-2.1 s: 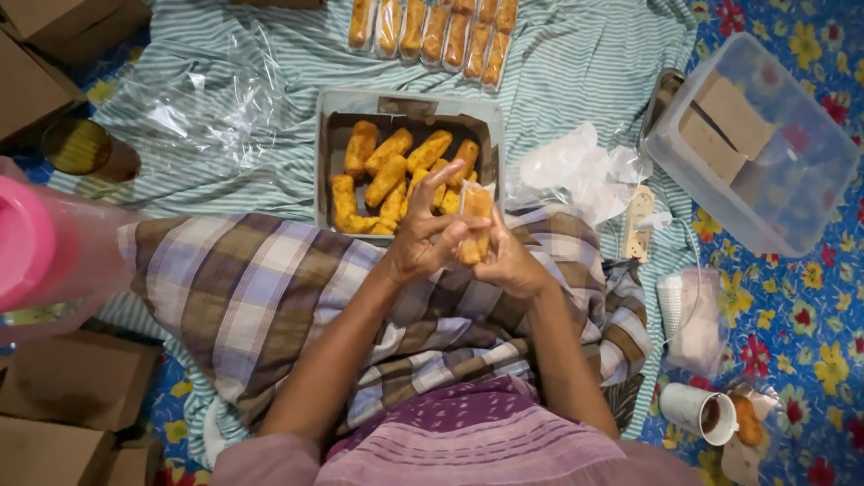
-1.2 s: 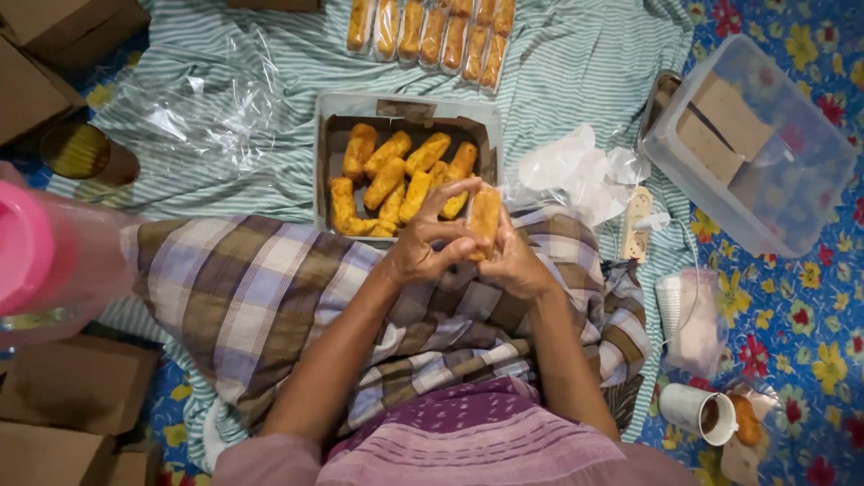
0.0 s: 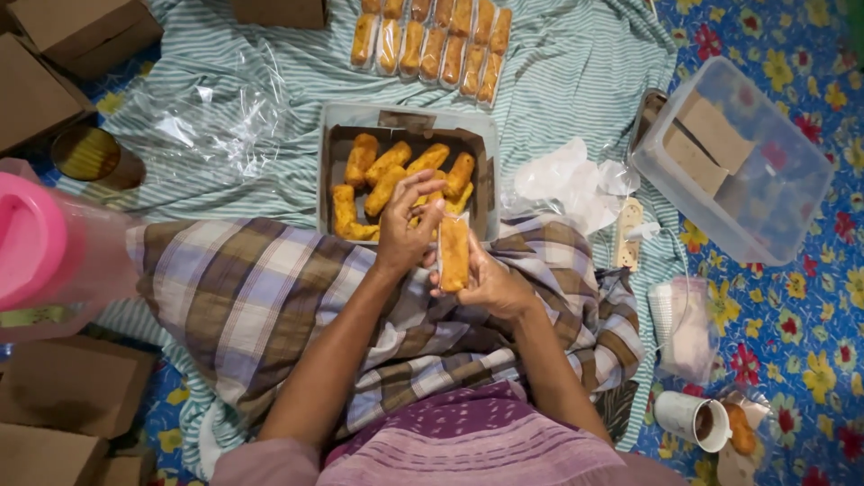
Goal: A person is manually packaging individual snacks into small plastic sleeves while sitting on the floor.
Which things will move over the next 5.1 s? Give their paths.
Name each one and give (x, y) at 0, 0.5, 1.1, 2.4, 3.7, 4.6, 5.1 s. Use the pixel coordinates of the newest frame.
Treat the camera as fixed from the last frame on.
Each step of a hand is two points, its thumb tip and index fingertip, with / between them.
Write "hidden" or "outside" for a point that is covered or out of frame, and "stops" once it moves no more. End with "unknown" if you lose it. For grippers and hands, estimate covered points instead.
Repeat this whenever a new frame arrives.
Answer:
golden fried snack in clear plastic sleeve: (454, 252) (459, 244) (458, 248) (492, 211) (504, 206) (497, 205) (492, 203)
left hand: (443, 202)/(445, 181) (437, 191)/(443, 201) (448, 199)/(450, 188) (438, 199)/(444, 190) (468, 237)/(468, 233) (466, 231)/(465, 224) (464, 222)/(467, 219)
right hand: (452, 302)/(453, 219) (456, 293)/(458, 209) (456, 295)/(457, 212) (476, 256)/(494, 195) (477, 248)/(509, 195) (483, 222)/(500, 194) (498, 205)/(491, 196)

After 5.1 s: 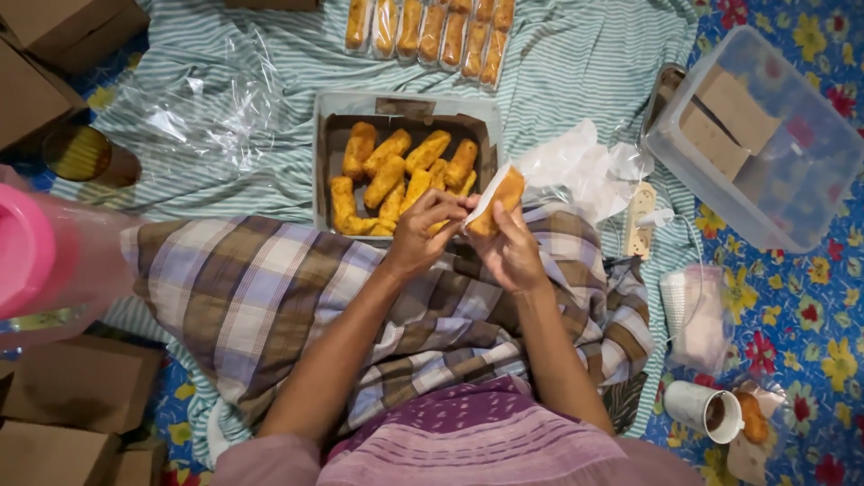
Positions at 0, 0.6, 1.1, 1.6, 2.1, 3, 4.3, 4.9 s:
golden fried snack in clear plastic sleeve: (495, 201) (493, 215) (488, 230) (481, 236) (478, 229) (465, 232) (463, 253) (466, 237)
left hand: (466, 222)/(469, 219) (471, 230)/(472, 233) (469, 247)/(463, 244) (468, 247)/(458, 240) (461, 232)/(458, 227) (446, 196)/(449, 190) (446, 205)/(445, 216) (450, 199)/(453, 191)
right hand: (502, 203)/(495, 193) (493, 215)/(491, 197) (483, 237)/(484, 211) (474, 245)/(481, 205) (473, 236)/(475, 200) (450, 268)/(457, 208) (446, 306)/(449, 225) (445, 288)/(449, 223)

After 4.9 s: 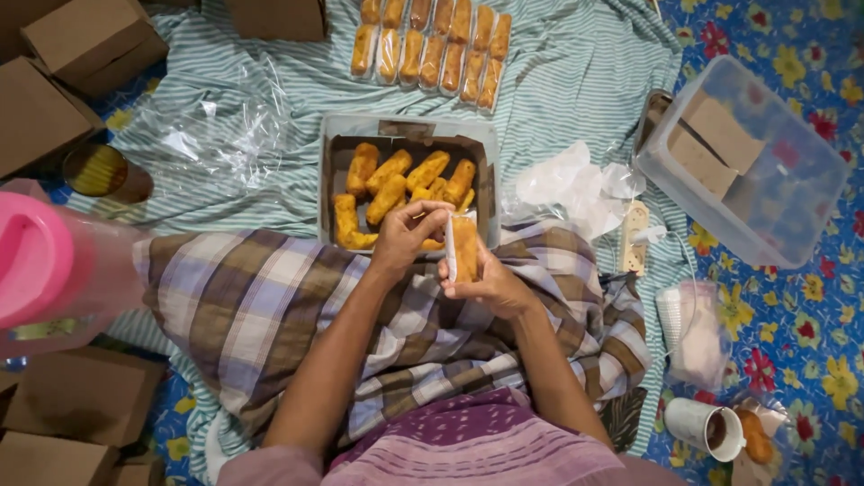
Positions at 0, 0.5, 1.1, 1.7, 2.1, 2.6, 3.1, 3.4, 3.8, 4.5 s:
golden fried snack in clear plastic sleeve: (463, 250) (458, 252) (455, 277) (454, 295) (454, 287) (454, 277) (453, 288) (451, 289) (458, 278) (468, 261)
left hand: (448, 214)/(451, 206) (438, 209)/(441, 210) (447, 226)/(451, 229) (452, 257)/(459, 255) (453, 245)/(453, 248) (450, 223)/(452, 231) (454, 247)/(457, 247) (451, 245)/(448, 251) (433, 218)/(446, 229) (455, 233)/(455, 222)
right hand: (444, 298)/(447, 236) (441, 303)/(441, 241) (451, 328)/(439, 259) (457, 347)/(436, 265) (458, 339)/(434, 262) (458, 330)/(435, 256) (459, 339)/(432, 267) (457, 341)/(433, 264) (457, 331)/(442, 263) (460, 311)/(450, 252)

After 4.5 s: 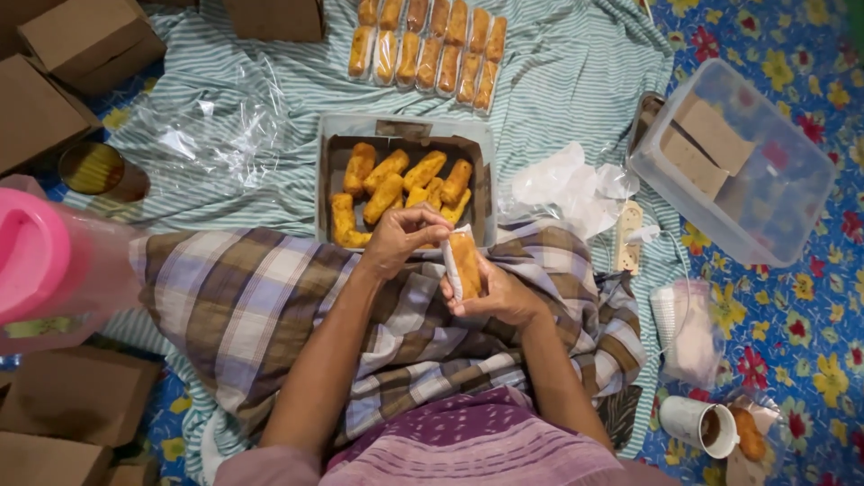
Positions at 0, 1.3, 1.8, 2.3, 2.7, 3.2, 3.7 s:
left hand: (450, 237)/(450, 226) (432, 212)/(429, 222) (448, 235)/(443, 238) (447, 234)/(447, 226) (443, 216)/(438, 225) (459, 238)/(455, 204) (458, 235)/(453, 208)
right hand: (456, 315)/(445, 256) (453, 317)/(445, 256) (451, 321)/(442, 259) (451, 313)/(443, 255) (451, 310)/(441, 251) (448, 298)/(450, 231) (441, 299)/(457, 223)

